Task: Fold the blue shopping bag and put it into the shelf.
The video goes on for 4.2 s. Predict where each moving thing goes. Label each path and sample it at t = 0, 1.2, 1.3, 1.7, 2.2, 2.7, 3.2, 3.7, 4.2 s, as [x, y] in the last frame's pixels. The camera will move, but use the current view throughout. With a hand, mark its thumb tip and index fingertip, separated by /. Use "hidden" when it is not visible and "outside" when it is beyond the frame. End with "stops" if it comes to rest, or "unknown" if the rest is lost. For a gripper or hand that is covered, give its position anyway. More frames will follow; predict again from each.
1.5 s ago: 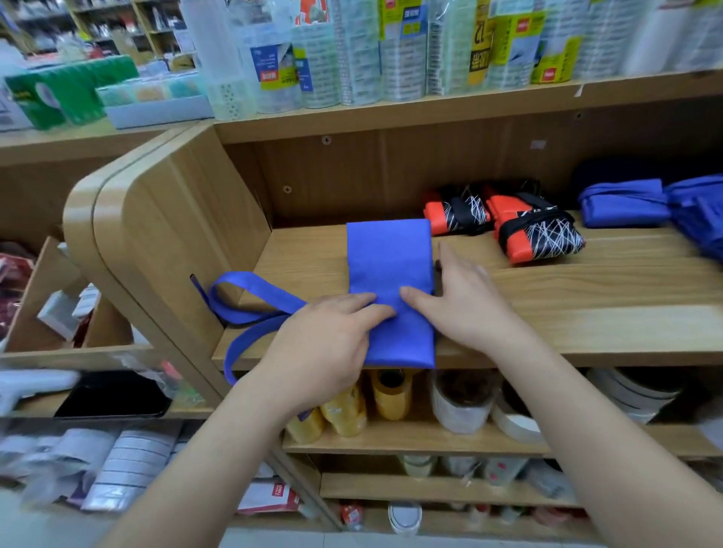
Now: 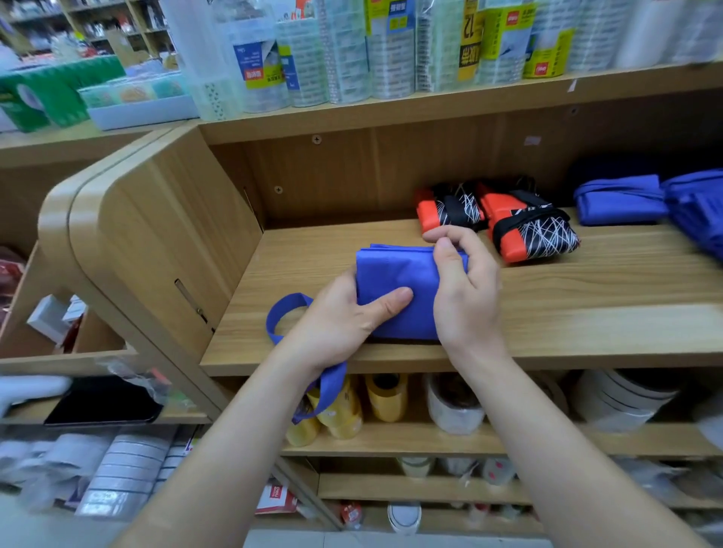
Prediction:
blue shopping bag: [407, 292] [438, 308] [463, 303] [494, 304] [518, 311] [532, 315] [525, 341] [505, 314] [501, 292]
left hand: [409, 287]/[398, 277] [409, 337]/[409, 288] [375, 342]/[378, 307] [310, 289]/[321, 289] [425, 350]/[404, 338] [312, 219]/[364, 206] [357, 232]/[350, 251] [428, 276]/[437, 232] [382, 299]/[400, 278]
right hand: [443, 242]/[423, 241] [421, 312]/[460, 291] [450, 302]/[488, 282] [487, 291]/[523, 276] [495, 302]/[536, 283] [493, 301]/[471, 207] [492, 329]/[457, 246] [466, 293]/[442, 221] [476, 288]/[460, 245]

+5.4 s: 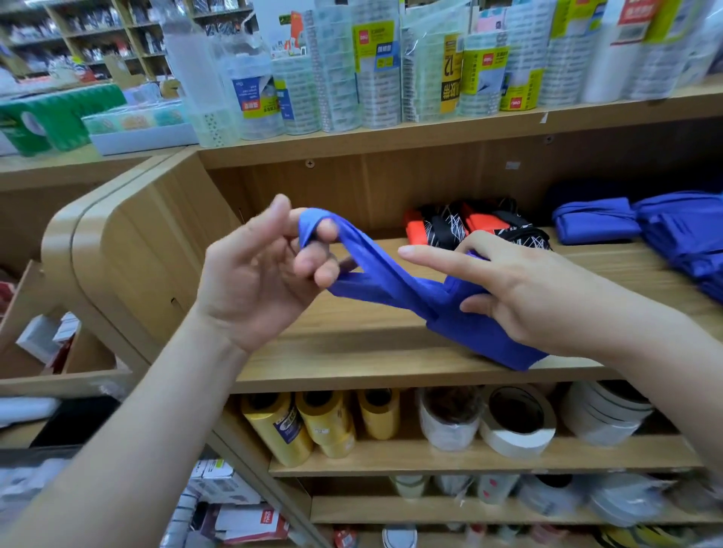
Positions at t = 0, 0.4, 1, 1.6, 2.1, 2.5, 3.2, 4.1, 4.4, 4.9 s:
blue shopping bag: [474, 320] [477, 339] [521, 390] [495, 348] [432, 275] [428, 282] [452, 295] [455, 307] [455, 301] [445, 305]
left hand: [301, 212]/[344, 241] [289, 185]/[361, 192] [385, 324]/[372, 319] [324, 188]/[389, 185] [272, 164]/[400, 173] [380, 248]/[402, 238] [414, 329]/[409, 270] [426, 311]/[411, 315] [402, 304]/[381, 291] [404, 293]/[397, 299]
right hand: [455, 298]/[406, 242] [432, 302]/[403, 305] [448, 357]/[454, 374] [486, 322]/[433, 235] [446, 279]/[420, 233] [435, 286]/[429, 247] [476, 277]/[479, 235] [463, 269]/[469, 252] [467, 261]/[474, 246] [460, 267]/[466, 247]

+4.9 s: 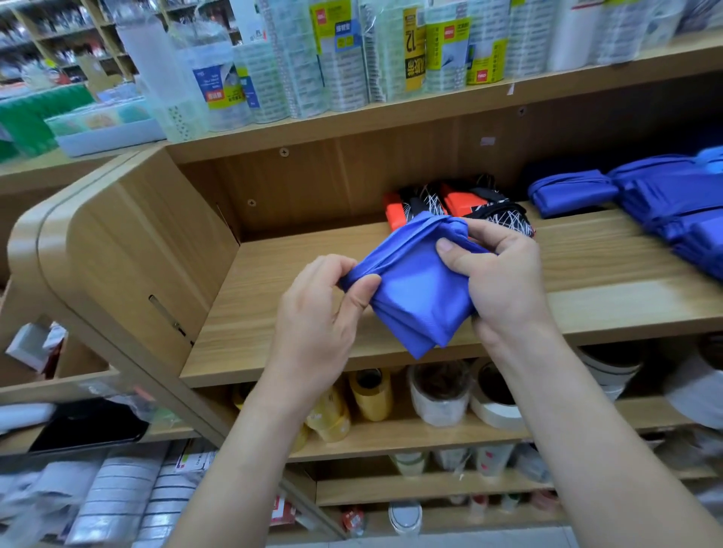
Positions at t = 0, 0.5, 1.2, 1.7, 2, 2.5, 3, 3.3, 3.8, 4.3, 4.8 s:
blue shopping bag: [418, 282] [405, 259] [419, 233] [395, 268] [407, 282] [431, 306] [452, 323] [536, 348] [673, 181] [634, 232] [649, 233]
left hand: [375, 272]/[369, 279] [379, 282]/[364, 283] [393, 294]/[398, 285] [406, 248]/[382, 194] [422, 252]/[386, 207] [442, 322]/[436, 268] [419, 288]/[430, 285] [528, 336]/[519, 316] [635, 215]/[631, 167] [618, 269]/[620, 207] [638, 280]/[627, 225]
right hand: [433, 244]/[436, 224] [396, 242]/[433, 224] [442, 211]/[467, 189] [429, 225]/[413, 214] [428, 242]/[414, 209] [466, 210]/[400, 286] [473, 292]/[461, 265] [578, 281]/[541, 299] outside outside outside

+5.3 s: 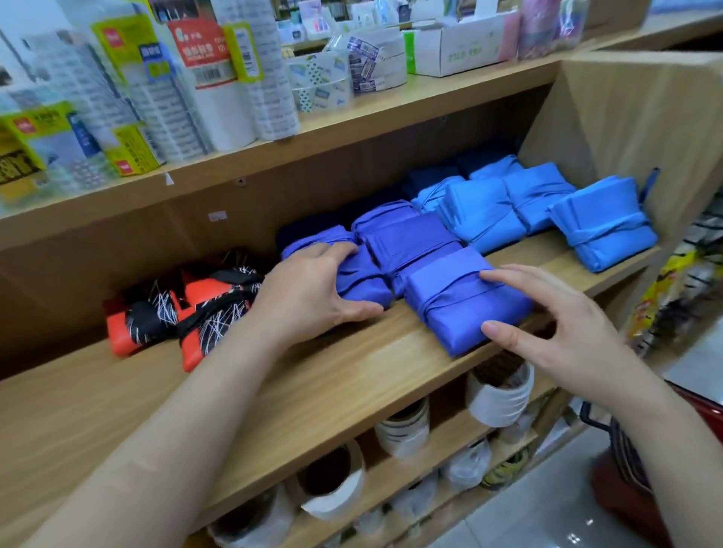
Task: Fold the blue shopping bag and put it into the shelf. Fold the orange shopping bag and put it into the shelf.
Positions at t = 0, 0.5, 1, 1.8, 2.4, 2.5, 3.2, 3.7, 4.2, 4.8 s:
blue shopping bag: [356, 280] [340, 298] stops
left hand: [384, 311]/[354, 244] [486, 300]/[487, 299] [705, 455]/[718, 459] outside outside outside outside outside [656, 467]/[617, 443] outside
right hand: [488, 326]/[480, 274] [622, 327]/[603, 301] outside outside outside outside outside outside outside [653, 456]/[602, 288]

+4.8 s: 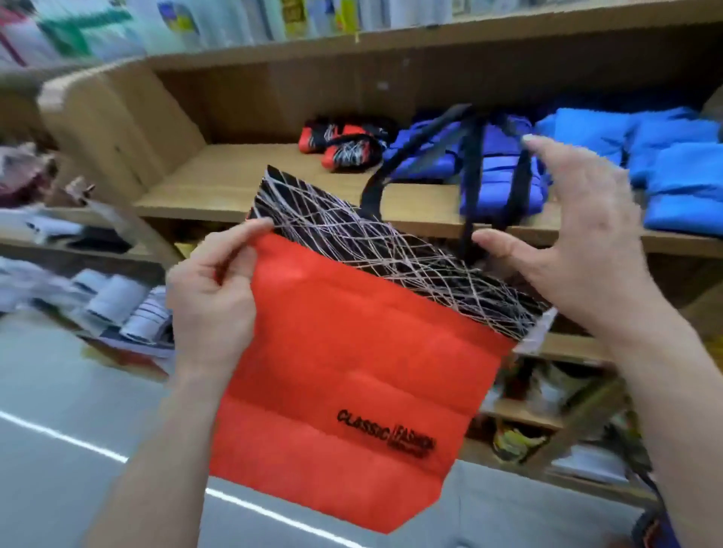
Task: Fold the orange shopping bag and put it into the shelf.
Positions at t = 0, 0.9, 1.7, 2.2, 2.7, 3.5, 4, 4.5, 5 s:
orange shopping bag with black patterned trim: [361, 362] [270, 165] [233, 169] [250, 172] [244, 177] [244, 182] [255, 196] [246, 172] [237, 191]
left hand: [251, 248]/[267, 219] [214, 226]/[220, 181] [184, 190]/[177, 190] [193, 224]/[207, 184] [173, 176]/[178, 176] [180, 212]/[191, 189] [196, 190]/[201, 161] [182, 225]/[216, 190] [174, 226]/[204, 192]
right hand: [478, 232]/[528, 145] [322, 56]/[335, 32] [258, 221]/[269, 227] [270, 217]/[279, 198] [301, 183]/[304, 172] [289, 214]/[281, 189] [307, 186]/[338, 170] [268, 136]/[297, 81] [263, 177]/[278, 111]

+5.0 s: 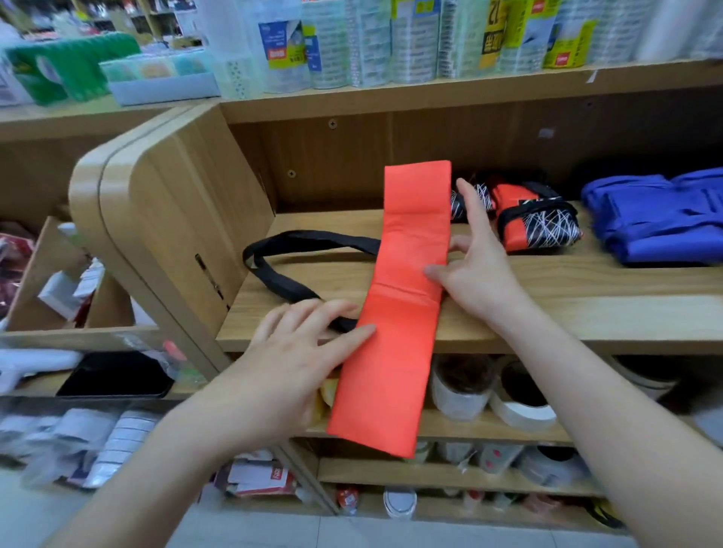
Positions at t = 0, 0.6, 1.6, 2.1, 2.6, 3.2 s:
orange shopping bag with black patterned trim: [401, 299] [408, 247] [433, 258] [448, 275] [456, 297] [513, 283]
left hand: [324, 379]/[370, 315] [391, 270]/[370, 259] [404, 287]/[423, 278] [435, 275]/[417, 240] [427, 293]/[441, 274] [332, 275]/[344, 272]
right hand: [423, 271]/[458, 178] [431, 288]/[406, 242] [443, 253]/[442, 231] [491, 207]/[462, 244] [423, 298]/[433, 284] [483, 285]/[498, 268]

